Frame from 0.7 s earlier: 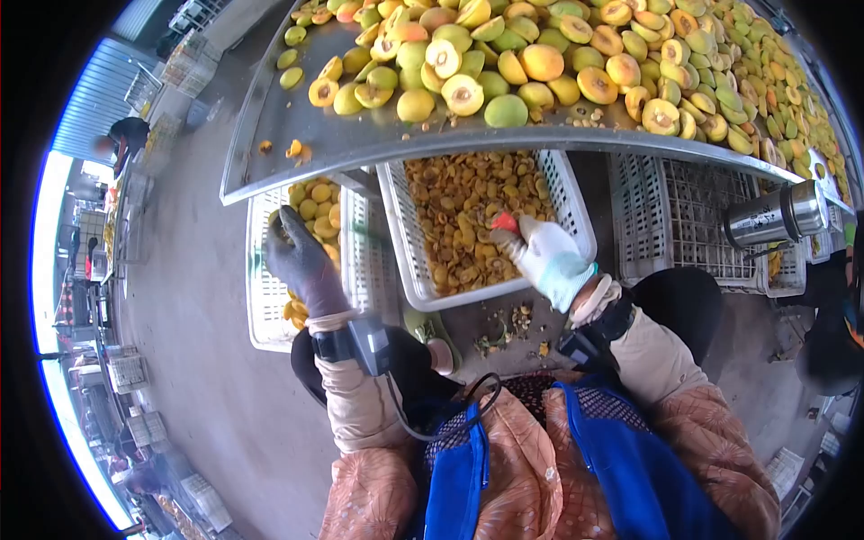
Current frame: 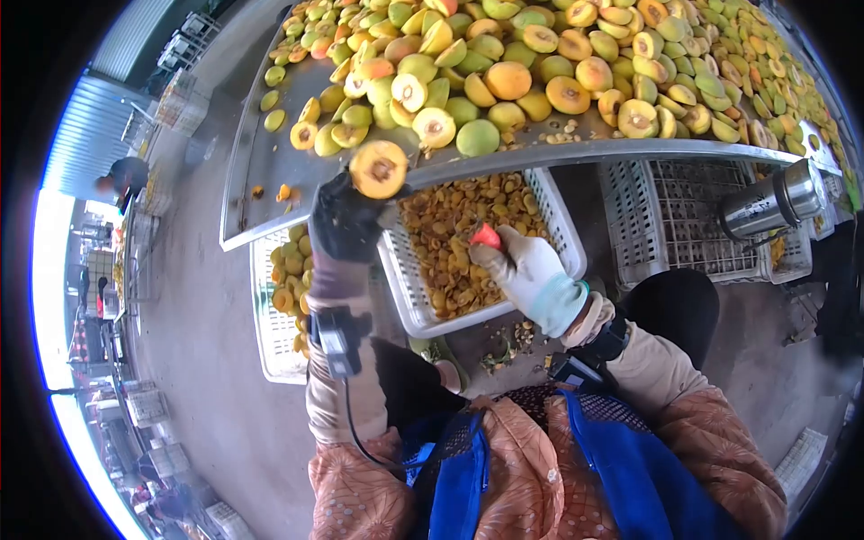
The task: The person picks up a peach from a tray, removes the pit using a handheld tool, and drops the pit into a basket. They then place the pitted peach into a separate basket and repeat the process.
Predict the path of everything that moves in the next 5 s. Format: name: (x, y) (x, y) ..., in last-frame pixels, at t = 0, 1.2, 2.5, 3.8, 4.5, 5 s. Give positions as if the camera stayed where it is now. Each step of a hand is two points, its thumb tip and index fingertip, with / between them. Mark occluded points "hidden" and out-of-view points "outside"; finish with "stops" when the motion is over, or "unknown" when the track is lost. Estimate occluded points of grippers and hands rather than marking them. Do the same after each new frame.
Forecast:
red-handled pitting tool: (485, 236) (457, 260) (454, 301) (496, 258) (465, 271) (451, 278)
orange-yellow peach half: (378, 169) (435, 241) (443, 247) hidden hidden hidden
yellow peach half: (350, 134) (350, 134) (350, 134) hidden (432, 252) (431, 256)
left hand: (351, 174)/(373, 158) (402, 223)/(432, 218) (399, 215)/(430, 218) (450, 123)/(443, 110) (371, 229)/(415, 213) (372, 241)/(426, 232)
right hand: (474, 251)/(492, 250) (448, 269)/(465, 271) (464, 294)/(480, 338) (511, 275)/(512, 266) (454, 287)/(474, 283) (439, 287)/(451, 283)

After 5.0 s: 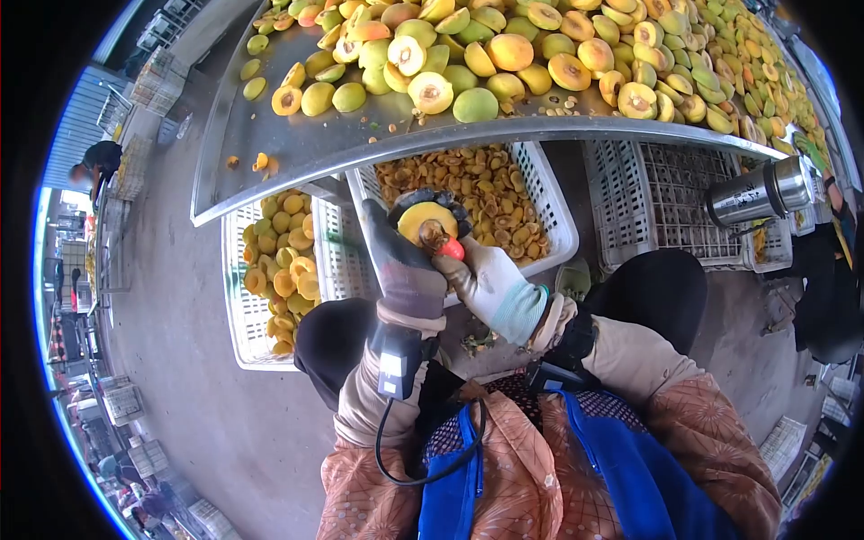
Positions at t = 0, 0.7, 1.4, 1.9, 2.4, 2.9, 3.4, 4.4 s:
red-handled pitting tool: (450, 247) (446, 265) (482, 211) (463, 235) (460, 225) (446, 239) (451, 247) (467, 241)
yellow peach half: (427, 224) (337, 236) hidden hidden hidden hidden hidden hidden
yellow-green peach half: (350, 97) (350, 97) (356, 101) (409, 206) (435, 208) (428, 214) (437, 217) hidden
left hand: (363, 206)/(423, 197) (276, 221)/(332, 204) (361, 107)/(346, 83) (431, 223)/(366, 176) (385, 188)/(396, 167) (387, 191)/(415, 184) (393, 169)/(442, 196) (340, 95)/(314, 76)
right hand: (439, 256)/(448, 254) (456, 259)/(467, 306) (473, 229)/(498, 225) (454, 253)/(464, 252) (448, 239)/(460, 243) (431, 249)/(442, 260) (445, 264)/(455, 300) (459, 259)/(474, 246)

